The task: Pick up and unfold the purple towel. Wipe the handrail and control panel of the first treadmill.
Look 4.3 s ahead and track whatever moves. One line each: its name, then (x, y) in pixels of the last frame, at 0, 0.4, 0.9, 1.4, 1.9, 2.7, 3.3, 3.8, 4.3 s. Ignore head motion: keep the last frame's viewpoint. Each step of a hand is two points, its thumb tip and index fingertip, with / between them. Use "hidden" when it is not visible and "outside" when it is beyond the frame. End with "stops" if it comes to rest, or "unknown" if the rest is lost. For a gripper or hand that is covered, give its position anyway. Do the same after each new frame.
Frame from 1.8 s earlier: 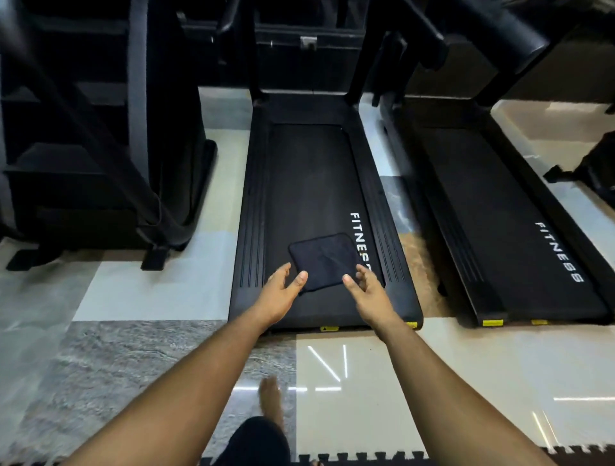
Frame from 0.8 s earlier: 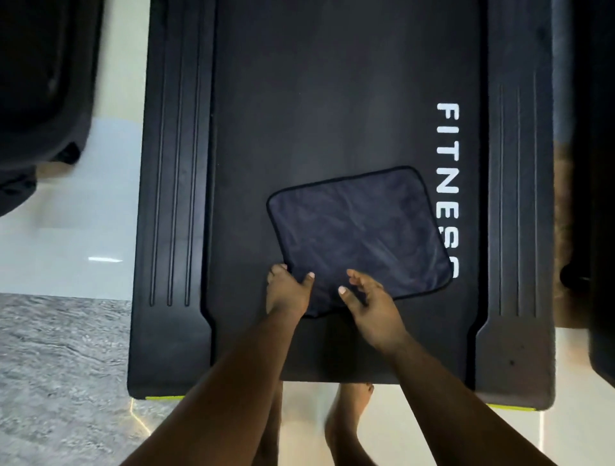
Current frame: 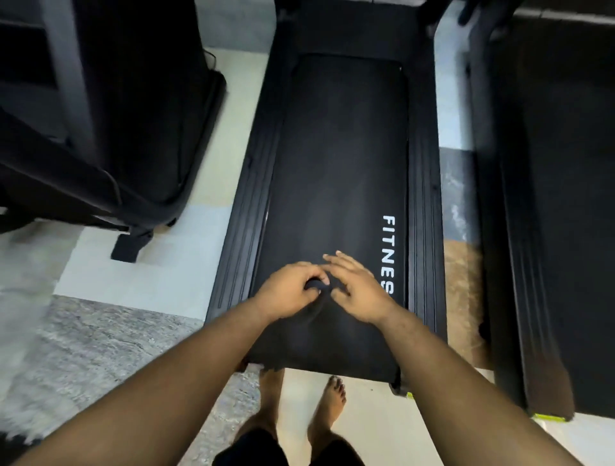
purple and dark gray towel: (315, 303) (261, 332) (37, 345) outside outside outside outside (84, 7) outside
left hand: (315, 292)/(326, 282) (185, 309)/(181, 294) outside outside outside outside outside outside outside
right hand: (336, 290)/(320, 265) (245, 340)/(253, 325) outside/(8, 332) outside outside outside outside outside outside

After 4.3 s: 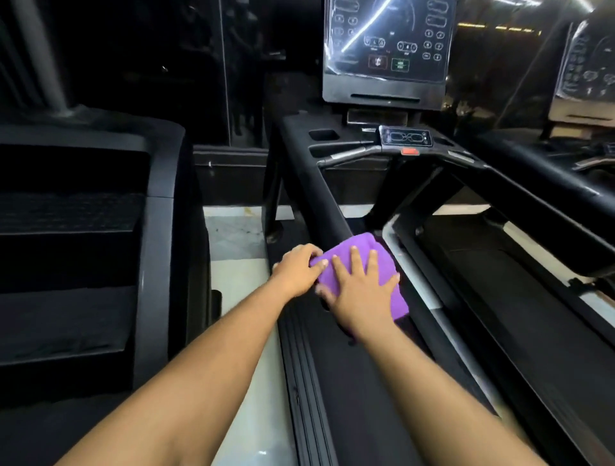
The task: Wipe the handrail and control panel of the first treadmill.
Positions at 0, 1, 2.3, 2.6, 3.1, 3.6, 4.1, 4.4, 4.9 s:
purple and dark gray towel: (362, 277) (353, 272) (350, 260) (346, 258) (338, 231) (336, 238) (328, 214) (333, 223) (328, 206)
left hand: (325, 259)/(323, 259) (311, 253)/(320, 219) (312, 237)/(320, 206) (310, 235)/(316, 203) (307, 230)/(316, 194) (304, 224)/(314, 192) (299, 213)/(304, 187) (305, 201)/(312, 178) (299, 197)/(307, 174)
right hand: (322, 283)/(339, 249) (314, 296)/(312, 275) (307, 283)/(304, 258) (320, 277)/(314, 244) (313, 242)/(314, 212) (303, 257)/(300, 242) (306, 227)/(299, 209) (310, 235)/(306, 212) (306, 214)/(306, 190)

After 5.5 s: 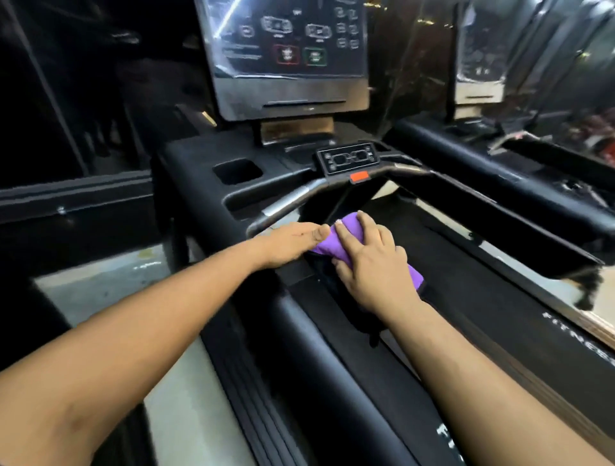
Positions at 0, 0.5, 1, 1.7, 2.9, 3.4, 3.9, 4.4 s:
purple and dark gray towel: (363, 255) (444, 269) (495, 340) (329, 394) outside (337, 430) (303, 407) (306, 419)
left hand: (336, 231)/(332, 243) (448, 238)/(460, 236) (488, 294)/(503, 296) (353, 371)/(361, 377) (255, 374)/(364, 386) (255, 342)/(357, 338) (238, 333)/(339, 351) (240, 339)/(339, 355)
right hand: (333, 258)/(341, 219) (459, 238)/(488, 241) (530, 302)/(582, 343) (347, 359)/(396, 406) outside (341, 379)/(380, 406) (304, 377)/(332, 419) (310, 400)/(339, 448)

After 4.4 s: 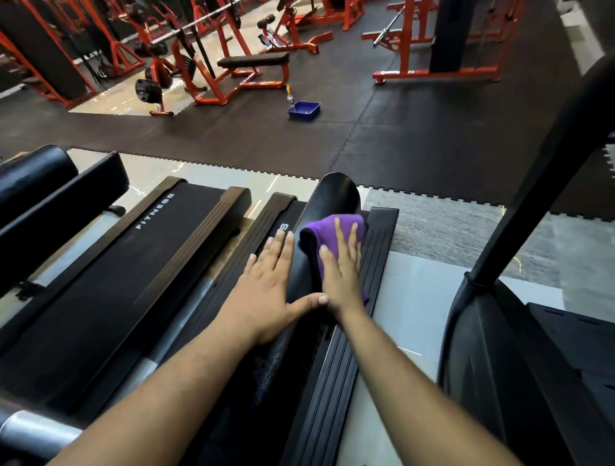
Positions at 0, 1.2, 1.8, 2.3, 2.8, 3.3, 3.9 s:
purple and dark gray towel: (332, 250) (337, 255) (299, 302) (278, 325) (278, 332) (288, 353) (235, 450)
left hand: (323, 297)/(286, 231) (309, 349)/(273, 263) (271, 409)/(242, 301) outside/(190, 382) outside/(193, 379) outside/(185, 380) outside/(135, 448)
right hand: (321, 251)/(335, 220) (313, 258)/(338, 234) (277, 299)/(290, 264) (246, 338)/(264, 288) (248, 341)/(260, 296) (266, 363)/(297, 310) (206, 460)/(233, 390)

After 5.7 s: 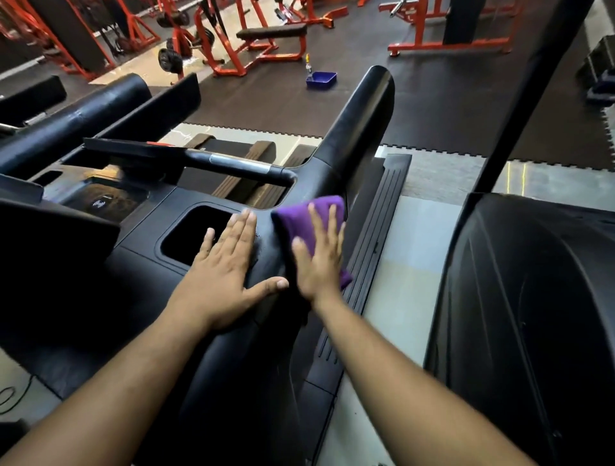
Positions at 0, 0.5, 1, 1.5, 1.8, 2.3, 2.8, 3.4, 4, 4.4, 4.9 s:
purple and dark gray towel: (310, 235) (299, 216) (268, 243) (220, 308) (190, 274) (192, 292) (206, 286) (208, 261) (209, 256) (242, 230) (221, 254)
left hand: (281, 279)/(250, 212) (269, 285)/(234, 214) (193, 342)/(162, 261) (160, 348)/(134, 265) (122, 334)/(117, 264) (50, 354)/(88, 285) (108, 350)/(117, 284) (154, 330)/(123, 266) (161, 326)/(122, 265) (155, 325)/(123, 264) (154, 327)/(125, 264)
right hand: (294, 237)/(312, 207) (267, 228)/(273, 196) (234, 258)/(237, 220) (178, 345)/(185, 286) (145, 320)/(127, 278) (150, 334)/(143, 283) (185, 332)/(171, 281) (167, 288)/(184, 259) (169, 278)/(174, 257) (242, 262)/(218, 238) (186, 289)/(193, 254)

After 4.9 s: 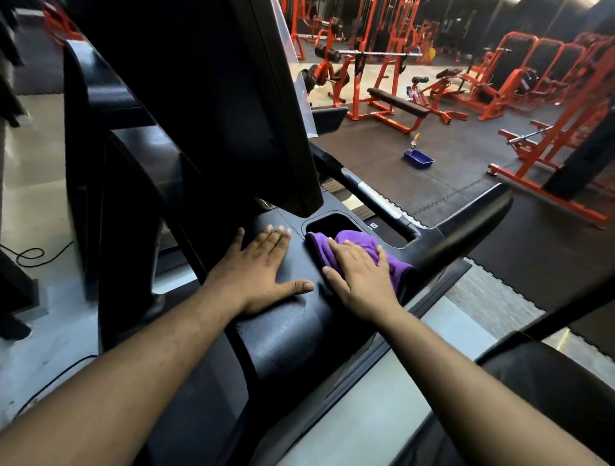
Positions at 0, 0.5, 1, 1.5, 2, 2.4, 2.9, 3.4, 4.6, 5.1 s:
purple and dark gray towel: (357, 259) (368, 250) (365, 237) (350, 258) (335, 256) (318, 270) (279, 317) (357, 303) (442, 230) (471, 206)
left hand: (311, 284)/(287, 226) (309, 279)/(286, 225) (308, 281)/(287, 226) (311, 283)/(289, 227) (303, 275)/(283, 219) (262, 292)/(249, 229) (253, 302)/(252, 236) (331, 322)/(323, 248) (443, 252)/(419, 215) (484, 229)/(454, 202)
right hand: (328, 270)/(328, 247) (352, 273)/(343, 250) (345, 216)/(350, 203) (313, 269)/(323, 233) (319, 279)/(306, 251) (281, 291)/(286, 253) (236, 354)/(239, 295) (322, 300)/(343, 269) (432, 227)/(444, 212) (462, 202)/(468, 194)

